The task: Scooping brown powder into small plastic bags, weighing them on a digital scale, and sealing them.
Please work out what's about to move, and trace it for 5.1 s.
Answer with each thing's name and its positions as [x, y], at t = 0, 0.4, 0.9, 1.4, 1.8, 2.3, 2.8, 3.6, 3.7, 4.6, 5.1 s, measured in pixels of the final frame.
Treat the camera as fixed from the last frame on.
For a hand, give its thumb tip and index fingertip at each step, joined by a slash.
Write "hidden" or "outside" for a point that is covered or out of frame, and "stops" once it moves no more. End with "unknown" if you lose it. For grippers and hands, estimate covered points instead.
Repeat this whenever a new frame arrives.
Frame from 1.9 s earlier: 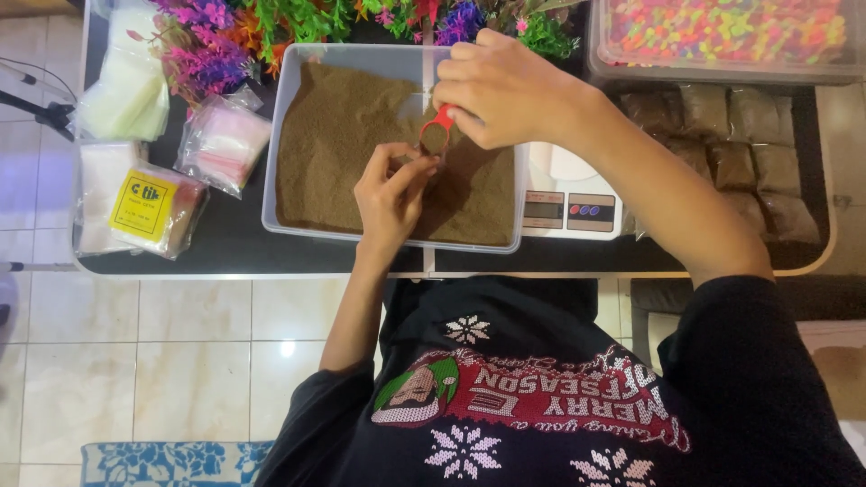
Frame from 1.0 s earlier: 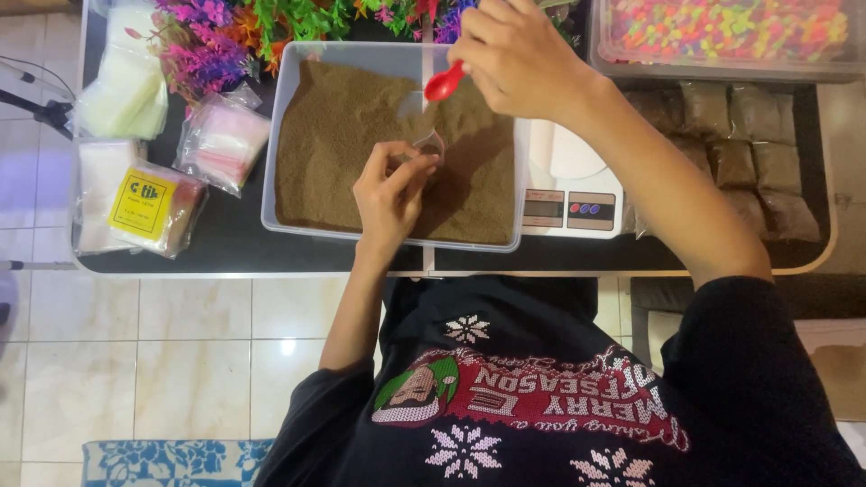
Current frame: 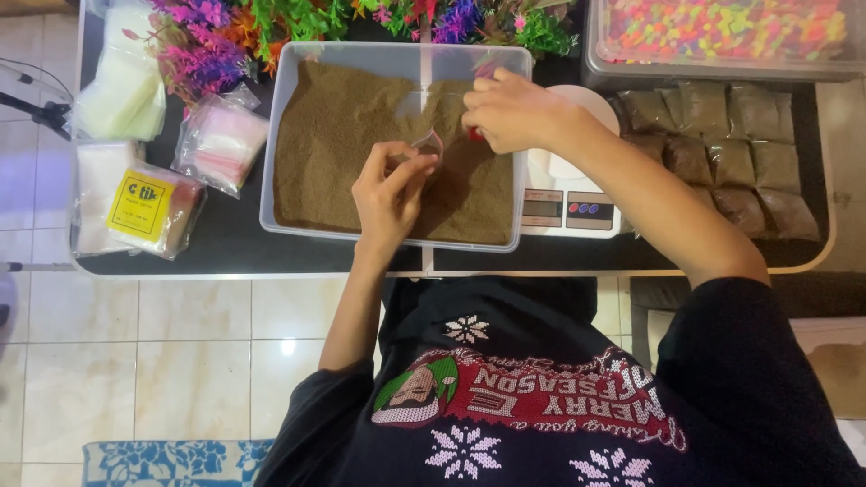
red plastic scoop: [475, 133] [475, 142] [475, 144] [481, 140] [481, 132] [454, 107] [436, 116] [452, 82] [460, 86] [468, 125] [472, 138]
right hand: [488, 133]/[477, 132] [486, 141]/[474, 138] [482, 145]/[478, 143] [485, 140]/[486, 142] [484, 127]/[487, 130] [460, 94]/[469, 97] [441, 103]/[451, 96] [462, 66]/[463, 67] [472, 70]/[470, 69] [474, 117]/[472, 122] [477, 139]/[466, 137]

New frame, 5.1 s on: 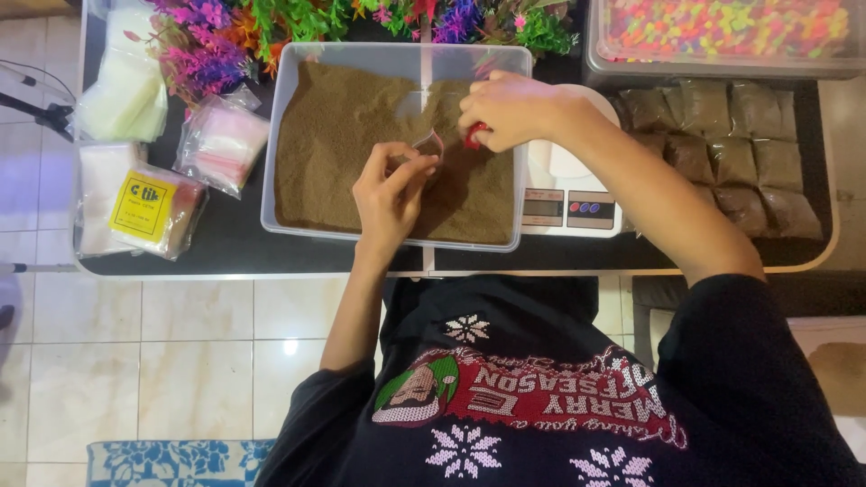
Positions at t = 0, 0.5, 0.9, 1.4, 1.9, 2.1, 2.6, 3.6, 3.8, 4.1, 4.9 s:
red plastic scoop: [472, 137] [477, 130] [470, 103] [437, 109] [429, 119] [448, 93] [481, 159] [490, 147] stops
small clear zip bag of brown powder: [428, 152] [428, 151] [428, 150] [429, 154] [428, 151] [424, 149] [418, 148] [471, 198] [474, 195] [475, 195] [466, 194]
left hand: [429, 160]/[434, 158] [429, 161]/[434, 159] [426, 160]/[434, 159] [428, 161]/[435, 159] [428, 160]/[434, 158] [420, 159]/[426, 156] [403, 157]/[410, 156] [472, 201]/[469, 183] [470, 192]/[470, 188] [469, 189]/[471, 186] [467, 188]/[462, 188]
right hand: [477, 138]/[466, 137] [481, 122]/[476, 127] [471, 96]/[475, 103] [445, 99]/[458, 96] [433, 99]/[450, 101] [457, 74]/[464, 79] [479, 168]/[470, 148] [490, 189]/[495, 190] [490, 188]/[497, 191] [483, 192]/[486, 189] [469, 187]/[474, 187]

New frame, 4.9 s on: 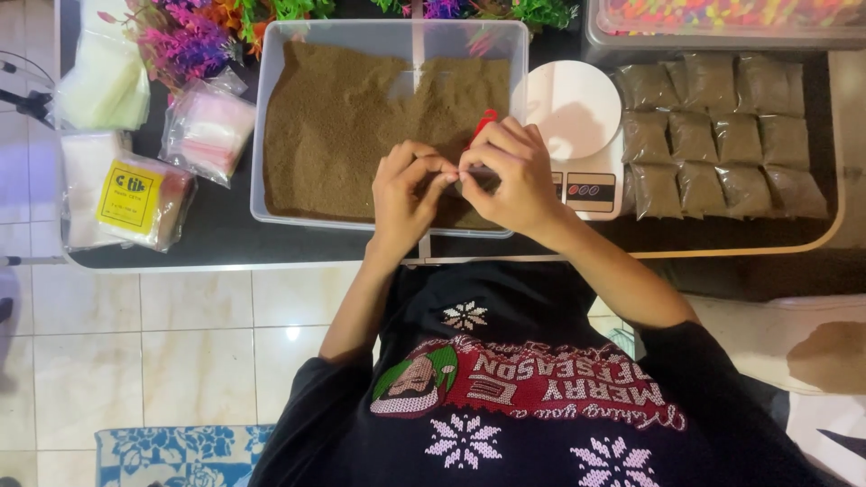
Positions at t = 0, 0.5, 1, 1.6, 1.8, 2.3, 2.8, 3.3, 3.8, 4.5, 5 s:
small clear zip bag of brown powder: [459, 180] [463, 179] [475, 182] [497, 181] [526, 167] [616, 95] [578, 155] [561, 163] [548, 157] [524, 142] [524, 138]
left hand: [459, 174]/[454, 174] [460, 174]/[456, 168] [470, 175]/[466, 175] [486, 175]/[484, 173] [515, 159]/[512, 156] [546, 156]/[523, 101] [563, 199]/[552, 154] [543, 175]/[543, 157] [526, 164]/[528, 154] [489, 144]/[513, 123] [518, 154]/[518, 126]
right hand: [461, 173]/[467, 173] [471, 173]/[477, 171] [486, 177]/[491, 174] [506, 172]/[520, 173] [531, 172]/[576, 149] [591, 117]/[644, 76] [552, 186]/[601, 170] [562, 220]/[592, 186] [556, 220]/[580, 191] [571, 224]/[597, 188] [578, 221]/[603, 187]

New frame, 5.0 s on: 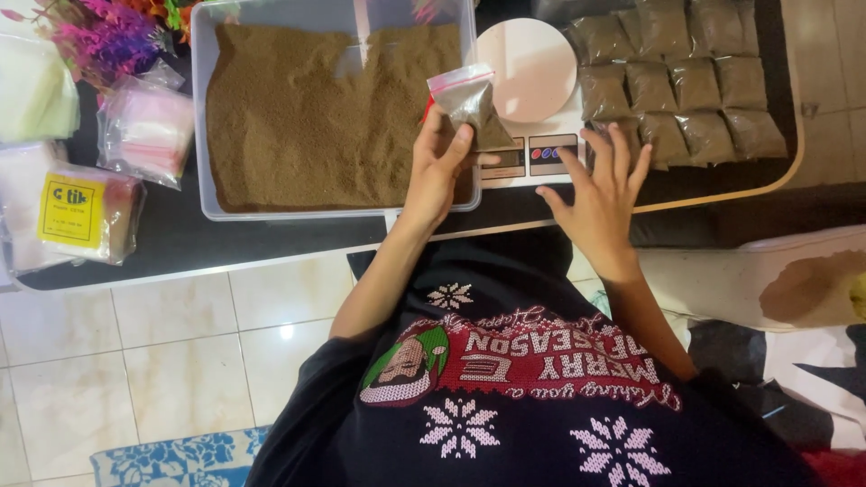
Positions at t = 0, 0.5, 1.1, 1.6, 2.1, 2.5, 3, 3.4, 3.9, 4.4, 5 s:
small clear zip bag of brown powder: [470, 108] [494, 134] [551, 52] [529, 65] [533, 66] [533, 66] [533, 66] [523, 65] stops
left hand: [467, 126]/[465, 97] [511, 160]/[483, 116] [500, 147]/[477, 101] [498, 144]/[483, 112] [493, 141]/[481, 111] [492, 140]/[479, 112] [491, 140]/[479, 114] [490, 141]/[480, 116] [487, 140]/[482, 121] [488, 140]/[483, 122] [482, 143]/[480, 125]
right hand: [540, 189]/[561, 152] [485, 172]/[518, 147] [549, 83]/[573, 40] [515, 95]/[550, 39] [595, 103]/[617, 76] [596, 101]/[611, 83] [570, 100]/[585, 78] [511, 114]/[521, 50] [508, 106]/[521, 41] [529, 99]/[540, 42] [528, 95]/[530, 56]

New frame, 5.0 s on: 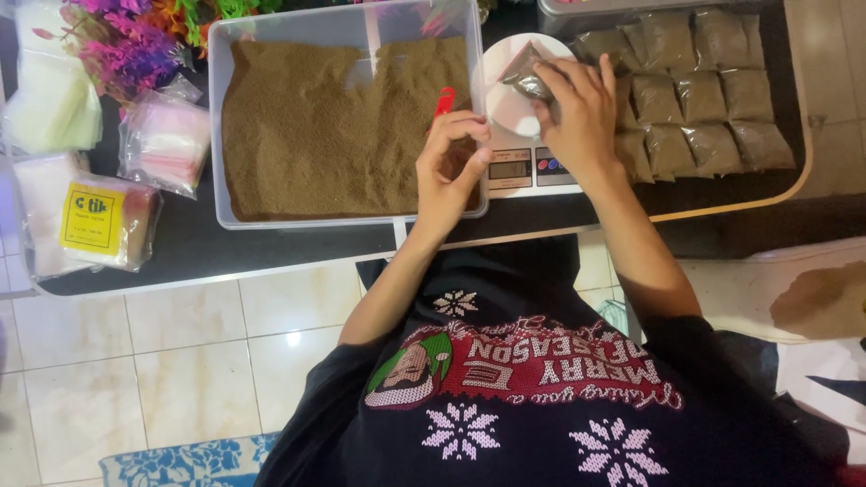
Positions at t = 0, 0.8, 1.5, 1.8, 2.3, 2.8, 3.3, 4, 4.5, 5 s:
small clear zip bag of brown powder: [529, 74] [467, 91] [430, 95] [430, 96] [432, 97] [433, 97] [435, 97] [420, 109] [424, 107] [429, 107]
left hand: [490, 149]/[488, 132] [437, 118]/[439, 98] [431, 133]/[416, 84] [423, 134]/[418, 99] [426, 143]/[419, 103] [429, 143]/[420, 105] [428, 138]/[422, 101] [406, 101]/[387, 74] [406, 105]/[391, 73] [409, 103]/[388, 59]
right hand: [535, 103]/[537, 65] [463, 114]/[464, 71] [430, 122]/[412, 87] [432, 120]/[413, 86] [435, 123]/[414, 88] [437, 124]/[416, 90] [438, 123]/[420, 89] [433, 107]/[428, 79] [439, 72]/[442, 82] [451, 77]/[453, 85]

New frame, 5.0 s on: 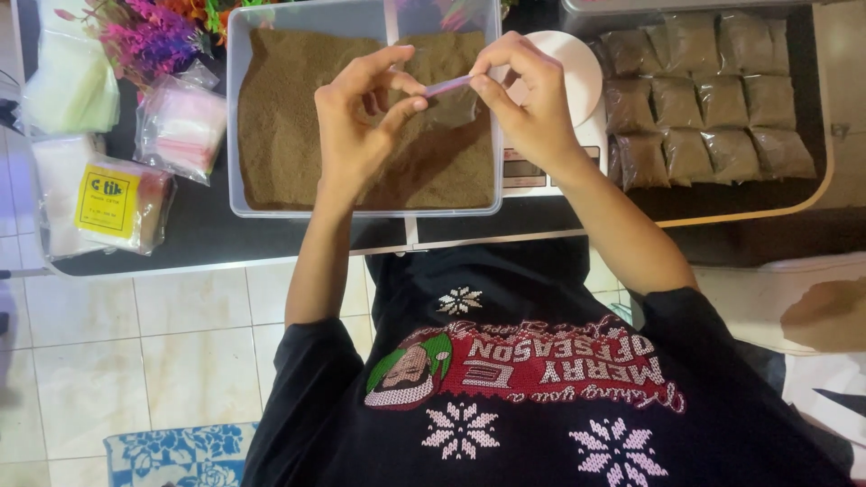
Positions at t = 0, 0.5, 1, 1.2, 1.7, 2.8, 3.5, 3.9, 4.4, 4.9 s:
small clear zip bag of brown powder: [451, 103] [449, 102] [456, 107] [457, 109] [464, 108] [546, 64] [566, 64] [566, 64] [555, 58] [551, 59]
left hand: [430, 98]/[411, 53] [433, 98]/[429, 84] [434, 106]/[423, 106] [444, 127]/[415, 100] [440, 112]/[426, 104] [422, 120]/[416, 106] stops
right hand: [473, 73]/[475, 82] [431, 141]/[481, 73] [441, 131]/[477, 79] [437, 129]/[476, 82] [454, 132]/[490, 83] [538, 85]/[547, 30] [621, 119]/[621, 75] [593, 106]/[599, 81] [556, 109]/[561, 63] [578, 92]/[574, 52]

